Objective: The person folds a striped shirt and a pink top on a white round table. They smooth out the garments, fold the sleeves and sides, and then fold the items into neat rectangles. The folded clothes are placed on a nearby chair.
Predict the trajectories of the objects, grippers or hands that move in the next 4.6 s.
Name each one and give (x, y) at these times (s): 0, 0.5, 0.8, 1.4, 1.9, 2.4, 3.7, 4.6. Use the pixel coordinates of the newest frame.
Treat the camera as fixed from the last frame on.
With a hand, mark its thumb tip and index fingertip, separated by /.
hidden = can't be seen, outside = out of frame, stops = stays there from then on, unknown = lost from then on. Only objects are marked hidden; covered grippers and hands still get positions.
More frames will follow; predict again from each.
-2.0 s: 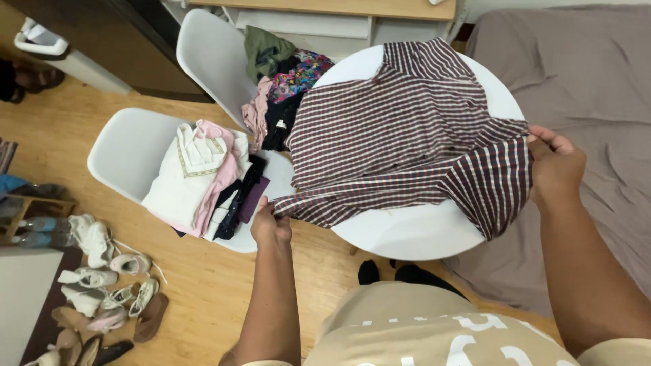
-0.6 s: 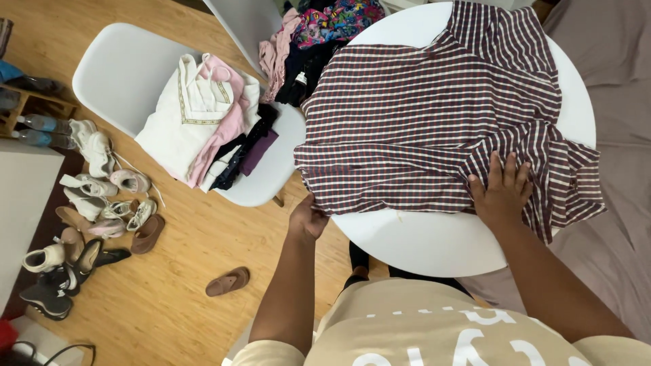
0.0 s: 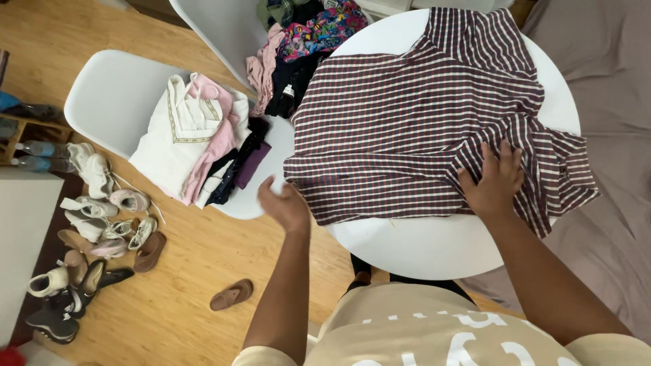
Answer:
maroon and white striped shirt: (427, 130) (432, 130) (432, 133) (434, 133) (444, 137) (441, 141) (474, 130) (488, 168)
left hand: (285, 186)/(271, 178) (352, 188)/(336, 164) (351, 190)/(334, 166) (319, 186)/(293, 169) (392, 180)/(372, 143) (422, 202)/(411, 159) (544, 235)/(546, 222) (513, 234)/(501, 216)
right hand: (460, 172)/(486, 145) (460, 168)/(488, 140) (459, 170)/(487, 140) (514, 174)/(541, 153) (545, 204)/(575, 182) (551, 239)/(550, 229) (538, 224)/(547, 228) (533, 222)/(523, 220)

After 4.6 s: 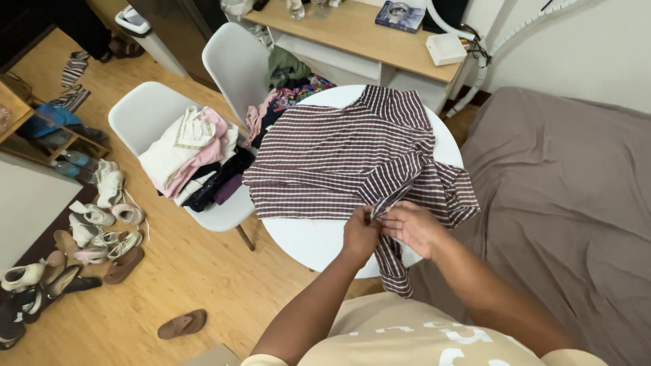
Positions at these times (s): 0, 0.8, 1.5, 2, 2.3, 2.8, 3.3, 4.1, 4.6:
maroon and white striped shirt: (358, 165) (330, 167) (323, 166) (329, 160) (333, 155) (329, 156) (333, 152) (334, 153) (333, 157)
left hand: (378, 220)/(374, 208) (331, 211)/(331, 191) (250, 188)/(246, 184) (239, 197)/(240, 193) (233, 194)/(228, 191) (259, 193)/(259, 187) (256, 194)/(256, 193) (247, 201)/(242, 185) (238, 194)/(238, 188)
right hand: (390, 209)/(385, 208) (357, 198)/(363, 191) (338, 187)/(338, 167) (349, 207)/(348, 201) (352, 209)/(352, 203) (352, 189)/(349, 186) (361, 163)/(363, 154) (382, 186)/(383, 182) (391, 190)/(397, 184)

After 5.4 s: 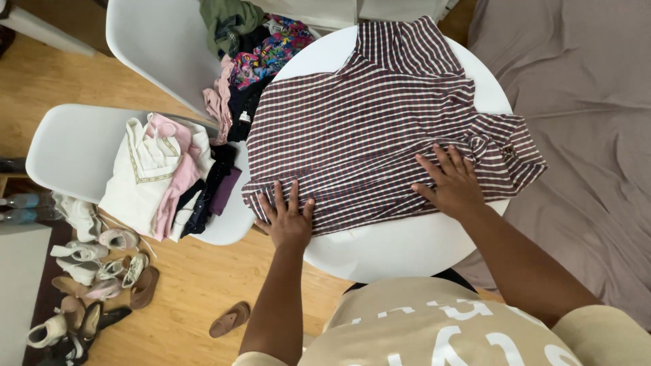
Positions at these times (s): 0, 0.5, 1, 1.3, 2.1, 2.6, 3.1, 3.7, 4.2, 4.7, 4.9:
maroon and white striped shirt: (384, 137) (383, 138) (383, 145) (385, 144) (378, 142) (378, 139) (377, 139) (381, 142) (388, 152) (397, 167) (396, 169)
left hand: (312, 200)/(296, 182) (314, 205)/(298, 185) (321, 216)/(307, 194) (311, 213)/(303, 195) (291, 199)/(285, 184) (261, 184)/(253, 175) (300, 117)/(286, 97) (294, 121)/(281, 89) (292, 130)/(288, 133) (295, 184)/(290, 188) (300, 196)/(295, 199)
right hand: (413, 187)/(417, 157) (417, 187)/(425, 153) (432, 196)/(439, 162) (435, 196)/(442, 161) (460, 163)/(461, 145) (495, 126)/(489, 114) (458, 101)/(455, 90) (464, 91)/(477, 74) (470, 94)/(471, 101) (502, 138)/(501, 141) (495, 153)/(492, 152)

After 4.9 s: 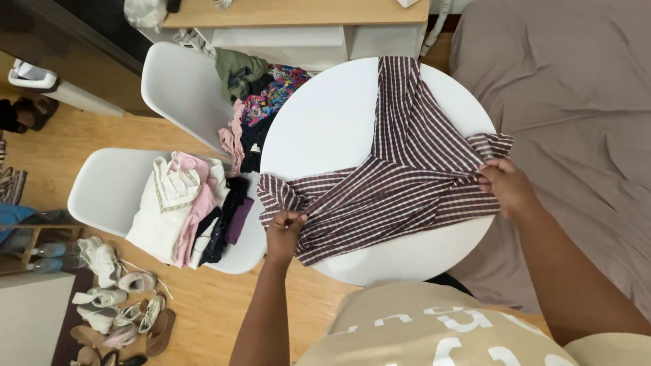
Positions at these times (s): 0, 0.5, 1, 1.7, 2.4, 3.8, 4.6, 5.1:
maroon and white striped shirt: (392, 188) (393, 196) (388, 206) (396, 205) (413, 191) (409, 184) (389, 214) (382, 228)
left hand: (304, 217)/(300, 220) (306, 245)/(300, 232) (291, 235)/(271, 221) (359, 220)/(347, 194) (413, 189)/(398, 166) (441, 152)/(448, 124) (381, 173)/(380, 171) (276, 203)/(284, 196)
right hand: (483, 168)/(480, 168) (480, 195)/(481, 188) (472, 207)/(482, 182) (445, 198)/(452, 166) (467, 152)/(460, 142) (441, 155)/(433, 146) (413, 229)/(402, 208) (413, 250)/(399, 228)

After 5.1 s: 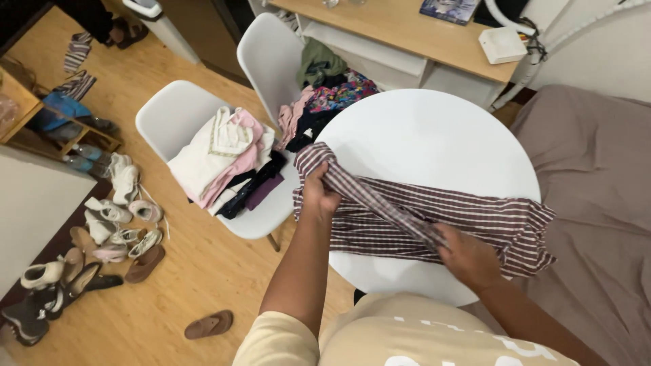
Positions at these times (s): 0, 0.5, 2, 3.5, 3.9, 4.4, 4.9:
maroon and white striped shirt: (417, 219) (408, 226) (406, 218) (402, 216) (405, 214) (411, 216) (415, 216)
left hand: (327, 163)/(334, 160) (292, 202)/(286, 190) (322, 200)/(325, 202) (301, 211)/(279, 194) (302, 208)/(306, 190) (306, 213)/(299, 192) (352, 227)/(355, 201)
right hand: (439, 248)/(433, 224) (484, 236)/(488, 227) (468, 238)/(465, 220) (445, 234)/(437, 201) (393, 228)/(393, 206) (398, 239)/(403, 208) (399, 236)/(405, 200)

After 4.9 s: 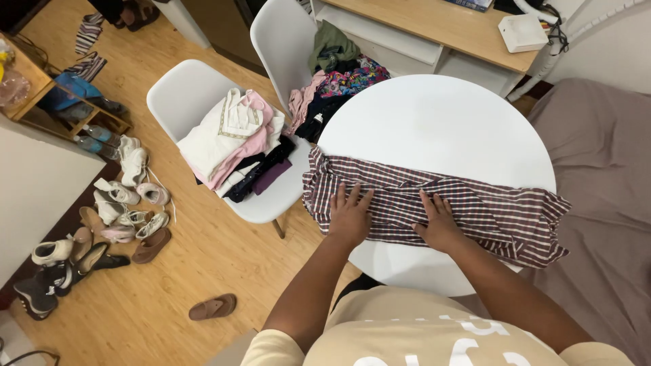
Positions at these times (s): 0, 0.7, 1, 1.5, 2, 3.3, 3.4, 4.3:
maroon and white striped shirt: (432, 208) (430, 210) (422, 214) (420, 208) (416, 201) (406, 196) (403, 193) (397, 188)
left hand: (368, 215)/(373, 190) (342, 221)/(349, 196) (324, 209)/(334, 189) (313, 206)/(326, 189) (311, 181)/(316, 170) (315, 174)/(315, 177) (318, 177)/(316, 180) (309, 185)/(314, 183)
right hand: (414, 227)/(422, 192) (407, 229)/(418, 197) (393, 218)/(410, 199) (343, 215)/(348, 186) (342, 210)/(348, 184) (341, 207)/(346, 179) (324, 199)/(329, 173) (380, 161)/(382, 155)

